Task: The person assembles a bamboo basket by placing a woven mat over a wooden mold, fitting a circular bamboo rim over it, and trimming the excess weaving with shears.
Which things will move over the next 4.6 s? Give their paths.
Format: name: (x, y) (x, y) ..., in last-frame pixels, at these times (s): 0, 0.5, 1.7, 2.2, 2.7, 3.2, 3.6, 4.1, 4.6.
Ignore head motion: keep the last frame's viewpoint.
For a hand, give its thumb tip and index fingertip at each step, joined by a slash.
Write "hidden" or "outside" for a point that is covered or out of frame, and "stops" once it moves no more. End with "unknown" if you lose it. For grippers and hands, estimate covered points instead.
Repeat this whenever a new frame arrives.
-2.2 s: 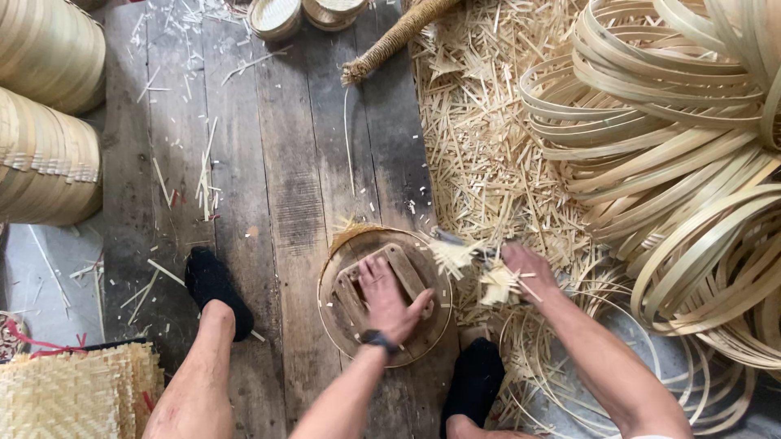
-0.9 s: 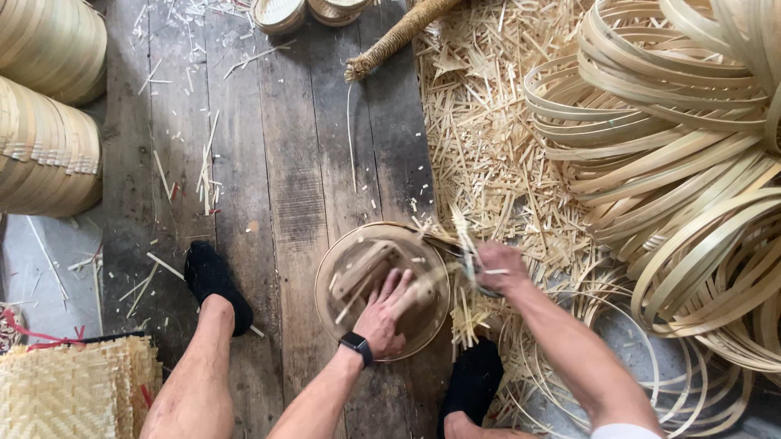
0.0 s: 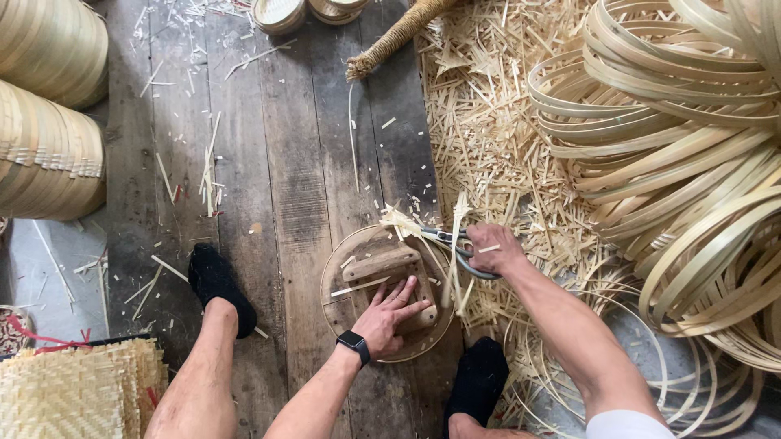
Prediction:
metal shears: (456, 241) (530, 240) stops
round wooden mold: (387, 293) (390, 288) (384, 292) (390, 285) (391, 283) (374, 276) (465, 280) (490, 305) (433, 301)
round woven bamboo basket: (387, 293) (390, 286) (384, 291) (388, 287) (388, 285) (357, 285) (344, 289) (328, 278) (176, 180)
left hand: (397, 340)/(430, 300) (403, 264)/(410, 256) (337, 255)/(332, 257) (331, 307)/(329, 308) (363, 339)/(358, 342) (341, 308)/(330, 303) (283, 300)/(280, 297) (405, 262)/(387, 241) (213, 240)/(222, 229)
right hand: (475, 256)/(478, 246) (526, 264)/(550, 261) (446, 305)/(450, 302) (450, 307)/(453, 302) (451, 307)/(454, 308) (357, 324)/(383, 297) (521, 278)/(503, 275) (541, 296)/(517, 288) (506, 291)/(482, 283)

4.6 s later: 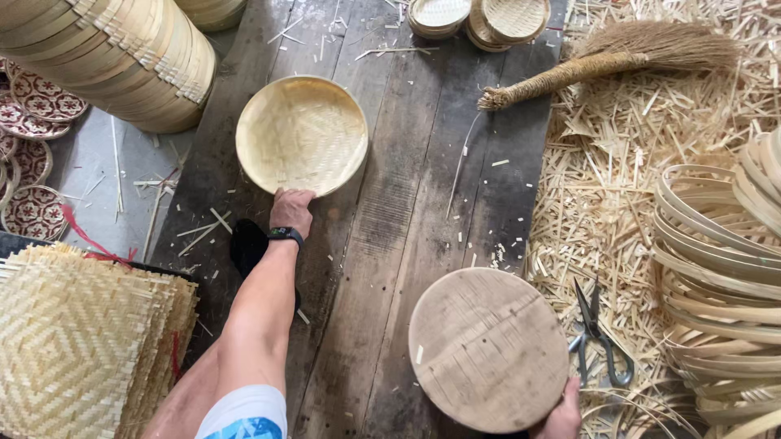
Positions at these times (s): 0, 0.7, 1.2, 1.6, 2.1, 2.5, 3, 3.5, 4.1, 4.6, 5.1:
round wooden mold: (489, 350) (470, 328) (471, 307) (474, 312) (476, 301) (476, 300) (474, 297) (475, 294) hidden hidden hidden
round woven bamboo basket: (301, 137) (318, 134) stops
square woven bamboo mat: (71, 345) (51, 347) (51, 370) (53, 380) (48, 358) (120, 360) (123, 360) (109, 409) (482, 341) (464, 310) (470, 314)
left hand: (304, 203)/(315, 196) (176, 375)/(109, 357) (145, 390)/(130, 387) (180, 396)/(111, 373) (89, 380)/(72, 359) (233, 389)/(182, 363) (224, 394)/(194, 376) (3, 420)/(9, 424) (422, 410)/(434, 390) (400, 297)/(388, 283) (401, 301)/(386, 289)
right hand: (578, 377)/(545, 354) (512, 384)/(469, 382) (504, 355)/(490, 356) (497, 366)/(483, 370) (496, 363)/(483, 374) (494, 363)/(477, 377) (489, 366)/(477, 377) (493, 370)/(480, 377) (583, 354)/(543, 338) (521, 340)/(533, 345) (462, 350)/(476, 314)

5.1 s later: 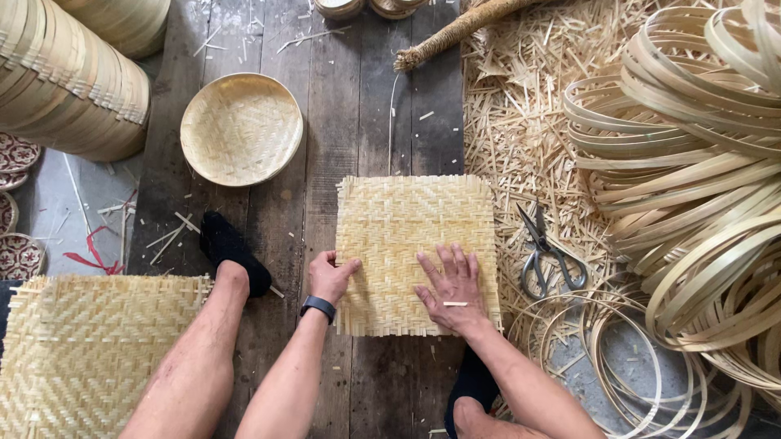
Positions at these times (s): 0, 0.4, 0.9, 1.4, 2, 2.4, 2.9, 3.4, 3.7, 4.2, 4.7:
square woven bamboo mat: (416, 255) (459, 269) (412, 256) (401, 250) (425, 251) stops
thin bamboo hoop: hidden hidden hidden (607, 368) (640, 351) (564, 248) (484, 273) (473, 223) (527, 384) (557, 426) (536, 421)
left hand: (356, 263)/(341, 256) (436, 318)/(439, 321) (350, 264)/(338, 256) (350, 258)/(324, 244) (347, 246)/(314, 230) (435, 218)/(460, 215) (378, 232)/(386, 257) (345, 199)/(370, 207) (407, 248)/(401, 215) (498, 261)/(493, 334) (456, 269)/(467, 327)
right hand: (414, 286)/(418, 251) (415, 294)/(418, 258) (414, 292)/(417, 259) (563, 336)/(576, 333) (644, 410)/(632, 398) (708, 286)/(675, 290) (604, 232)/(588, 257) (491, 339)/(494, 322) (534, 331)/(525, 304) (507, 344)/(527, 332) (462, 322)/(484, 313)

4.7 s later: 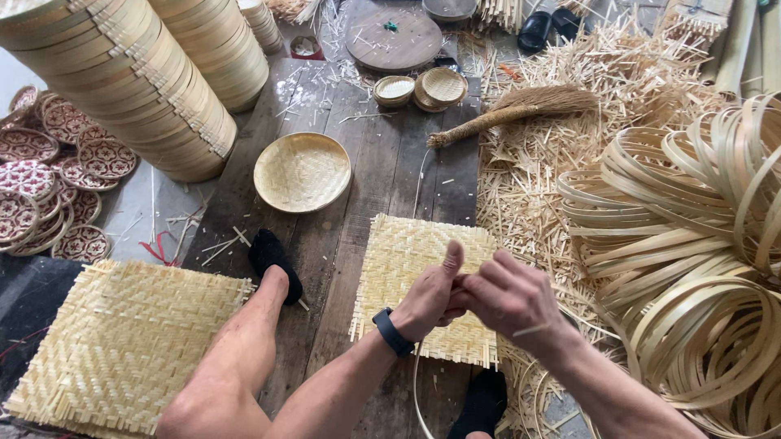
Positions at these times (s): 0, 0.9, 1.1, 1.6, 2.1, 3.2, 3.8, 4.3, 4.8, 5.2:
square woven bamboo mat: (425, 288) (425, 288) (425, 288) (425, 288) (425, 288) (425, 288) (425, 288) (430, 263) (429, 269) (424, 263)
thin bamboo hoop: (500, 372) (440, 275) (439, 293) (425, 275) (420, 276) (425, 284) (425, 286) (428, 270) (430, 275) (426, 269)
left hand: (452, 246)/(455, 298) (356, 221)/(354, 245) (361, 224)/(367, 242) (355, 230)/(359, 242) (361, 272)/(362, 256) (369, 278)/(364, 269) (369, 279)/(365, 269) (422, 217)/(421, 213) (422, 220)/(423, 219) (427, 218)/(427, 218)
right hand: (452, 292)/(468, 287) (536, 237)/(520, 258) (529, 246)/(516, 268) (499, 271)/(497, 271) (474, 288)/(481, 275) (477, 289)/(485, 286) (477, 291)/(482, 290) (389, 323)/(397, 286) (388, 330)/(394, 295) (437, 232)/(440, 214)

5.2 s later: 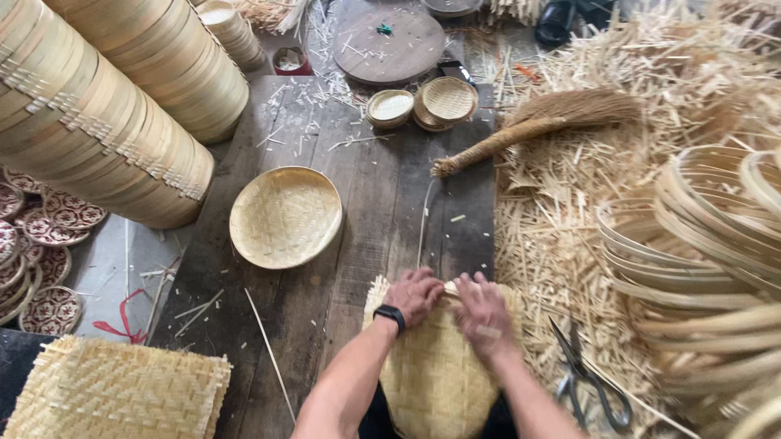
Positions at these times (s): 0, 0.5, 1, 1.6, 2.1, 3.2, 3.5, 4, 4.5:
square woven bamboo mat: (439, 356) (440, 362) (436, 364) (434, 374) (439, 367) (434, 356) (440, 383) (445, 383) (438, 396)
thin bamboo hoop: (442, 360) (440, 362) (436, 364) (438, 372) (443, 365) (438, 353) (442, 384) (442, 384) (437, 395)
left hand: (441, 289)/(440, 285) (446, 284)/(435, 291) (437, 284)/(426, 292) (389, 300)/(383, 317) (383, 309)/(386, 328) (382, 347)/(372, 342) (363, 340)/(377, 349) (354, 332)/(383, 334) (474, 359)/(409, 344)
right hand: (455, 310)/(457, 286) (479, 306)/(478, 317) (484, 313)/(486, 329) (414, 292)/(431, 298) (392, 406)/(396, 377) unknown

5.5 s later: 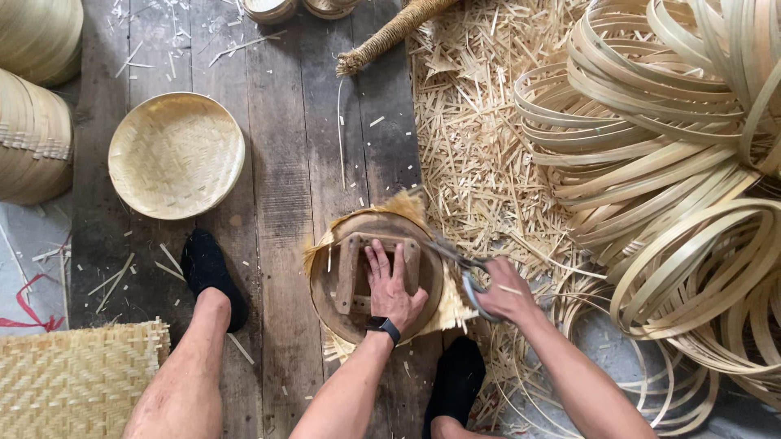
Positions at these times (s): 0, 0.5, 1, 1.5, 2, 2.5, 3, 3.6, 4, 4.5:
metal shears: (465, 265) (451, 248) (454, 246) (463, 249) (469, 251) (464, 247) (446, 243) (467, 253) (458, 259) (462, 247)
left hand: (421, 290)/(396, 241) (420, 301)/(407, 247) (407, 317)/(419, 264) (400, 319)/(413, 273) (427, 315)/(404, 266) (413, 333)/(413, 274) (431, 278)/(377, 243) (417, 307)/(402, 248) (407, 322)/(413, 263) (393, 321)/(405, 268)
right hand: (466, 284)/(483, 264) (458, 263)/(474, 252) (475, 266)/(478, 252) (485, 260)/(488, 255) (477, 264)/(486, 254) (473, 264)/(483, 247) (460, 262)/(470, 241) (481, 260)/(483, 256) (474, 271)/(478, 257) (483, 262)/(486, 266)

